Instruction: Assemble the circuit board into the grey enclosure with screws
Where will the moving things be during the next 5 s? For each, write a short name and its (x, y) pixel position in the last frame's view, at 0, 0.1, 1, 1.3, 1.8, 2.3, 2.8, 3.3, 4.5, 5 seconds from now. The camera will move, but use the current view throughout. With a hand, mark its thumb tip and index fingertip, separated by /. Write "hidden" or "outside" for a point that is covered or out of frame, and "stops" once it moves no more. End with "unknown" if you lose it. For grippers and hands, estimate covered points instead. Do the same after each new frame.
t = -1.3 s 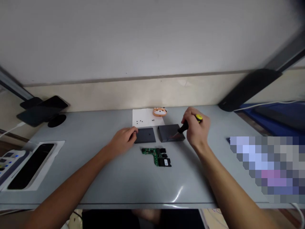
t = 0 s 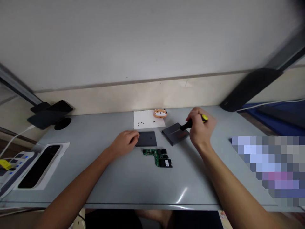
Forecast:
black and yellow screwdriver: (188, 125) (198, 125) (179, 140) (180, 160) (170, 142) (162, 143) (163, 143) (190, 124) (169, 117) (175, 114)
green circuit board: (160, 157) (160, 157) (160, 157) (160, 157) (156, 139) (149, 138) (150, 139) (150, 139) (152, 140) (152, 141)
grey enclosure cover with red lettering: (175, 134) (175, 134) (171, 132) (170, 128) stops
dark grey enclosure base: (146, 139) (146, 139) (146, 139) (145, 138) (144, 140) (145, 140) (145, 142) (146, 141) (147, 144) (147, 145)
left hand: (135, 138)/(138, 142) (135, 138)/(138, 142) (136, 138)/(138, 141) (137, 134)/(138, 133) (134, 136)/(136, 134) (134, 136)/(137, 134) (135, 137)/(137, 137) (137, 136)/(139, 127) (153, 146)/(157, 134) (153, 147)/(157, 135)
right hand: (192, 114)/(189, 122) (203, 113)/(198, 124) (172, 137)/(167, 131) (167, 157)/(162, 148) (160, 148)/(156, 142) (155, 145)/(152, 139) (156, 147)/(153, 140) (180, 121)/(171, 118) (171, 110)/(168, 117) (180, 104)/(174, 113)

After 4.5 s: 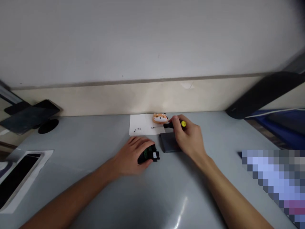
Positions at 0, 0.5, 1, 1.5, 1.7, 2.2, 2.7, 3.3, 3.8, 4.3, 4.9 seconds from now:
black and yellow screwdriver: (171, 125) (178, 124) (191, 125) (178, 133) (175, 133) (174, 133) (173, 136) (169, 139) (169, 139) (171, 141) (173, 140)
left hand: (150, 160)/(156, 145) (150, 160)/(156, 146) (151, 160)/(156, 146) (146, 147)/(148, 145) (145, 145)/(147, 145) (145, 145)/(147, 145) (145, 147)/(148, 141) (149, 160)/(156, 144) (149, 160)/(157, 145) (149, 157)/(152, 148) (146, 151)/(148, 151)
right hand: (174, 118)/(170, 125) (186, 113)/(177, 121) (202, 109)/(189, 121) (185, 117)/(176, 127) (184, 117)/(175, 128) (183, 117)/(174, 128) (177, 121)/(173, 133) (170, 125)/(171, 138) (167, 128)/(169, 140) (174, 126)/(171, 138) (178, 123)/(172, 137)

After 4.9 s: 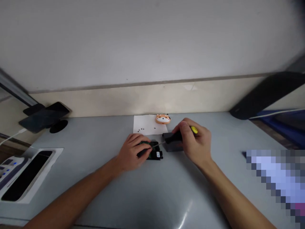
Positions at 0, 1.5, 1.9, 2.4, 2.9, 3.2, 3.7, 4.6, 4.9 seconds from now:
black and yellow screwdriver: (175, 137) (166, 139) (159, 135) (164, 133) (165, 134) (163, 132) (164, 132) (167, 130) (168, 135)
left hand: (150, 149)/(152, 149) (155, 156)/(158, 146) (155, 157)/(156, 150) stops
right hand: (179, 122)/(174, 135) (163, 128)/(169, 138) (151, 125)/(149, 129) (162, 121)/(164, 125) (163, 124)/(167, 128) (169, 116)/(162, 125) (169, 117)/(164, 123) (172, 117)/(164, 124) (163, 130)/(168, 133)

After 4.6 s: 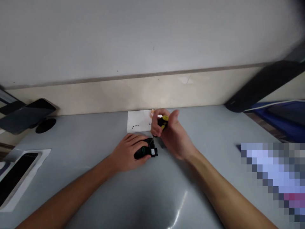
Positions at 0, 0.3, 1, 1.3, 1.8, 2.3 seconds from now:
right hand: (166, 111)/(157, 119) (156, 125)/(161, 129) (159, 116)/(162, 124) (168, 110)/(153, 116) (171, 105)/(161, 120) (166, 111)/(166, 121)

